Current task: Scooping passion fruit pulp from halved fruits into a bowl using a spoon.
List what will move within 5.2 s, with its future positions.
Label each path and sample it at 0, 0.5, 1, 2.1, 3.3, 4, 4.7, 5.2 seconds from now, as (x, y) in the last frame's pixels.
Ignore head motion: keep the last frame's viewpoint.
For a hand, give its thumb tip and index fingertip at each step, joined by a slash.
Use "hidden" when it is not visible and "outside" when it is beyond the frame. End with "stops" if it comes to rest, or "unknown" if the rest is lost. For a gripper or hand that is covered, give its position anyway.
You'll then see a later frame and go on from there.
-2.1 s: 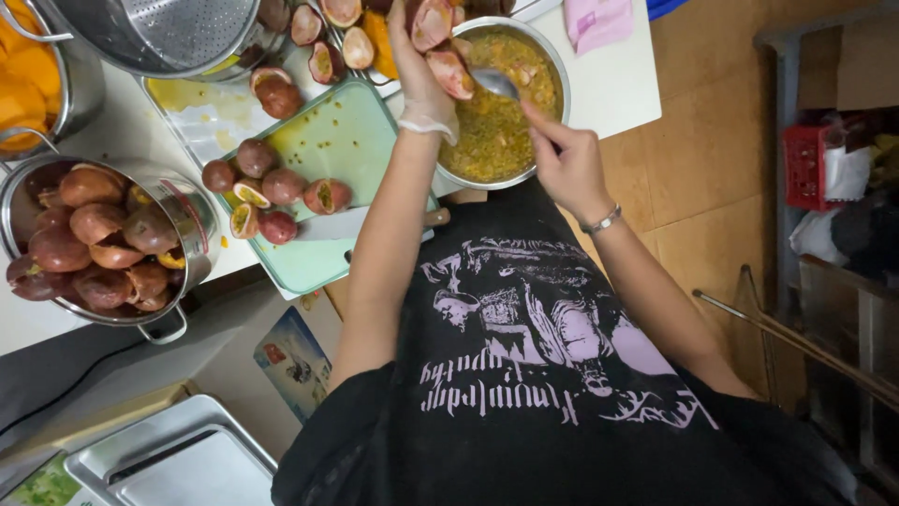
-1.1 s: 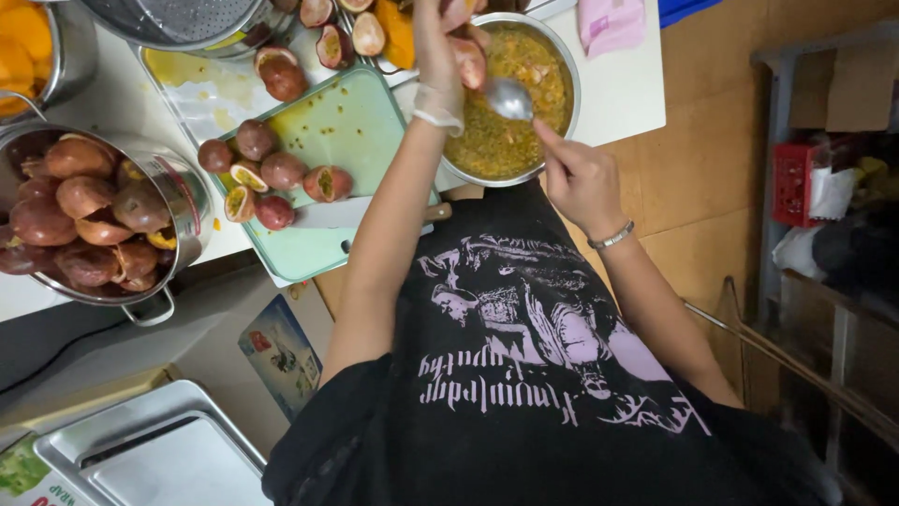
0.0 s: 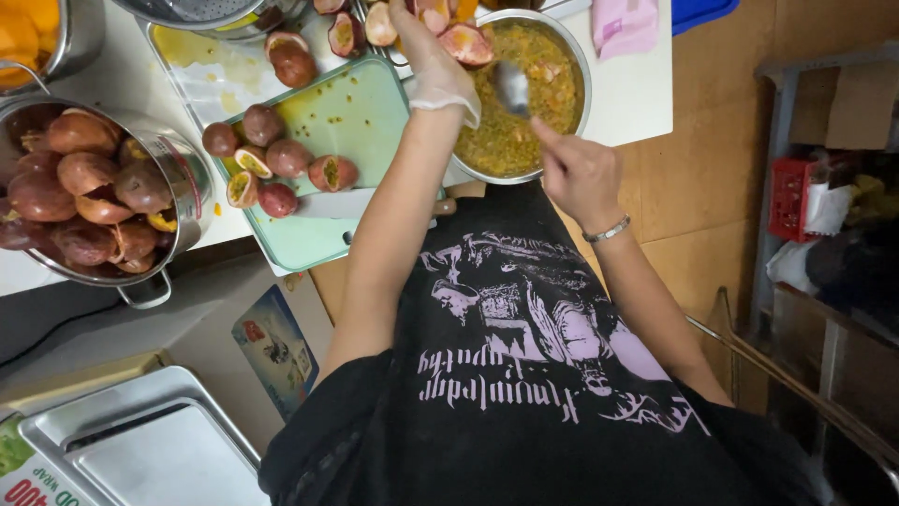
metal spoon: (517, 98) (514, 98) (464, 112) (514, 123) (541, 104) (530, 89) (530, 92) (523, 89)
pair of passion fruit halves: (452, 29) (443, 43) (386, 49) (246, 79) stops
pair of passion fruit halves: (333, 173) (333, 173) (333, 173) (338, 174) (513, 90) (501, 89) (498, 86) (507, 83)
left hand: outside outside (352, 33)/(347, 11) (356, 186)/(350, 164) (500, 56)/(524, 57) (488, 46)/(512, 48) (480, 35)/(509, 47) (480, 34)/(509, 43)
right hand: (550, 143)/(533, 116) (539, 137)/(533, 113) (491, 143)/(477, 125) (539, 157)/(534, 135) (567, 150)/(565, 123) (564, 137)/(546, 101) (566, 139)/(545, 105) (550, 136)/(539, 105)

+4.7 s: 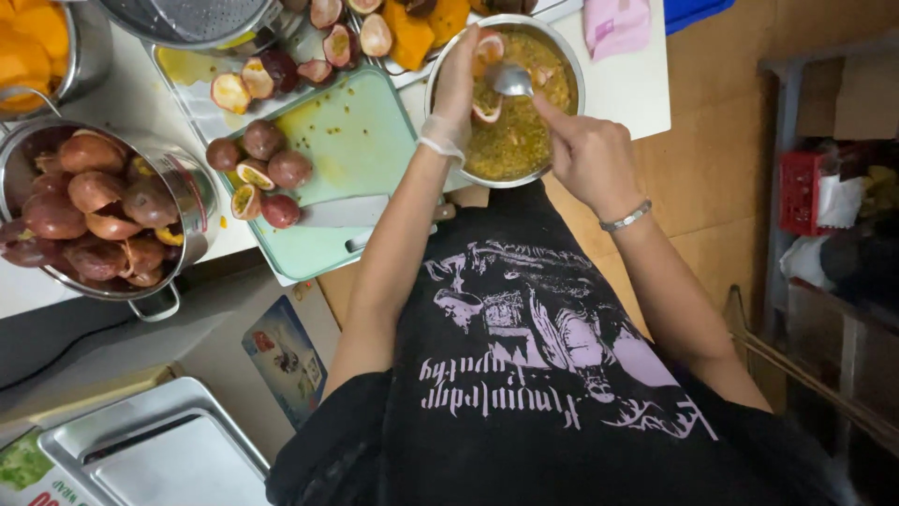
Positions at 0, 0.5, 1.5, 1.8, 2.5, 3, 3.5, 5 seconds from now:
metal spoon: (520, 86) (512, 82) (508, 103) (502, 106) (520, 89) (499, 109) (505, 118) (512, 115)
pair of passion fruit halves: (487, 80) (495, 76) (491, 55) (492, 48) (508, 52) (504, 64) (496, 90) (486, 67)
left hand: (469, 31)/(500, 42) (469, 31)/(499, 39) (503, 31)/(508, 33) (500, 26)/(506, 28) (513, 26)/(521, 20) (513, 29)/(516, 45) (511, 48)/(514, 59) (477, 15)/(493, 42)
right hand: (558, 131)/(535, 98) (541, 129)/(528, 98) (546, 142)/(521, 111) (538, 150)/(517, 117) (547, 127)/(531, 101) (534, 146)/(510, 116) (556, 155)/(522, 127) (546, 163)/(524, 129)

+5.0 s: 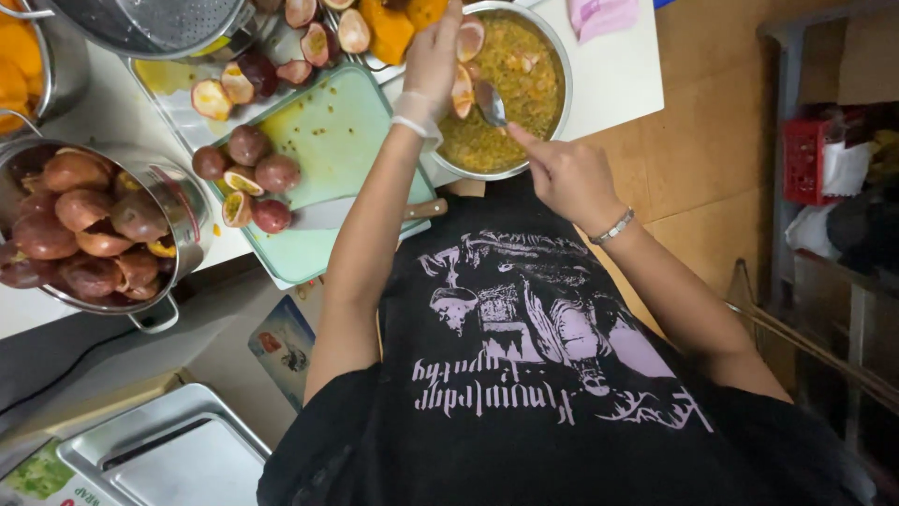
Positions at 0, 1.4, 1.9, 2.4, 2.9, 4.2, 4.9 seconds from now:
metal spoon: (496, 112) (496, 117) (498, 110) (508, 96) (516, 101) (488, 101) (488, 97)
pair of passion fruit halves: (465, 65) (454, 57) (451, 67) (445, 72) (443, 82) (292, 134) (292, 134)
pair of passion fruit halves: (277, 173) (277, 173) (277, 173) (277, 173) (277, 173) (424, 77) (469, 64)
left hand: (454, 11)/(474, 36) (409, 10)/(451, 27) (415, 19)/(452, 37) (418, 20)/(453, 43) (426, 35)/(442, 51) (404, 79)/(411, 57) (446, 34)/(477, 27)
right hand: (534, 159)/(508, 126) (527, 157)/(508, 127) (539, 152)/(515, 119) (550, 147)/(522, 113) (551, 145)/(532, 117) (518, 151)/(515, 121) (526, 143)/(513, 109)

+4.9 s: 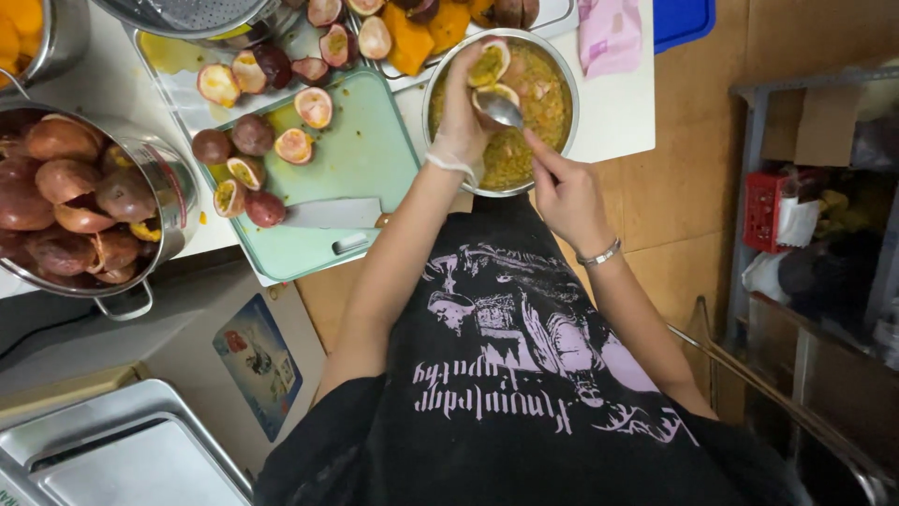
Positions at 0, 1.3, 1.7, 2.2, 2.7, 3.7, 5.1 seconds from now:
metal spoon: (508, 115) (532, 94) (541, 87) (534, 105) (512, 119) stops
pair of passion fruit halves: (493, 83) (498, 94) (506, 95) (500, 91) (500, 88) (505, 85) (507, 78)
left hand: (474, 51)/(503, 49) (490, 55)/(502, 46) (501, 63)/(515, 43) (491, 56)/(510, 34) (517, 65)/(529, 45) (523, 63)/(531, 42) (526, 64)/(524, 37)
right hand: (539, 163)/(531, 130) (566, 143)/(545, 110) (570, 137)/(555, 103) (571, 143)/(560, 118) (555, 156)/(531, 127) (546, 157)/(521, 130) (543, 152)/(529, 131)

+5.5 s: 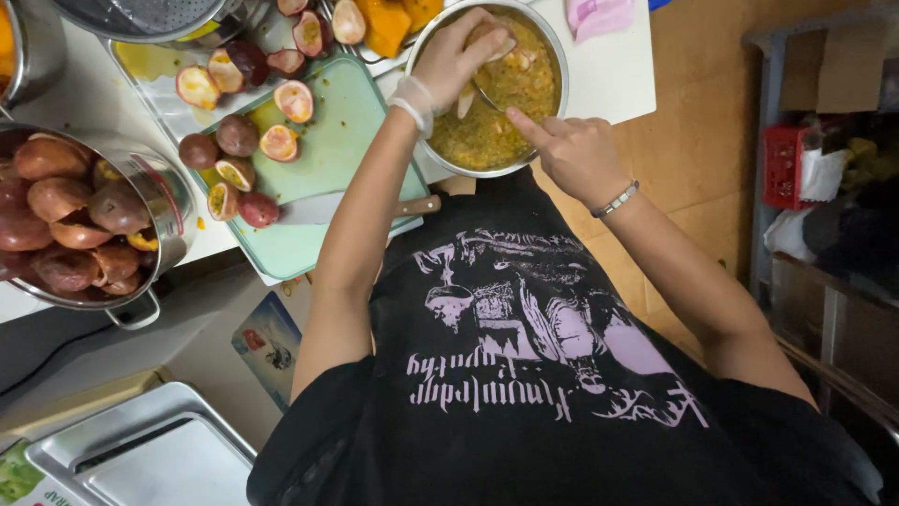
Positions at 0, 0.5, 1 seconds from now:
left hand: (503, 37)/(498, 33) (501, 33)/(482, 36) (467, 19)/(482, 31)

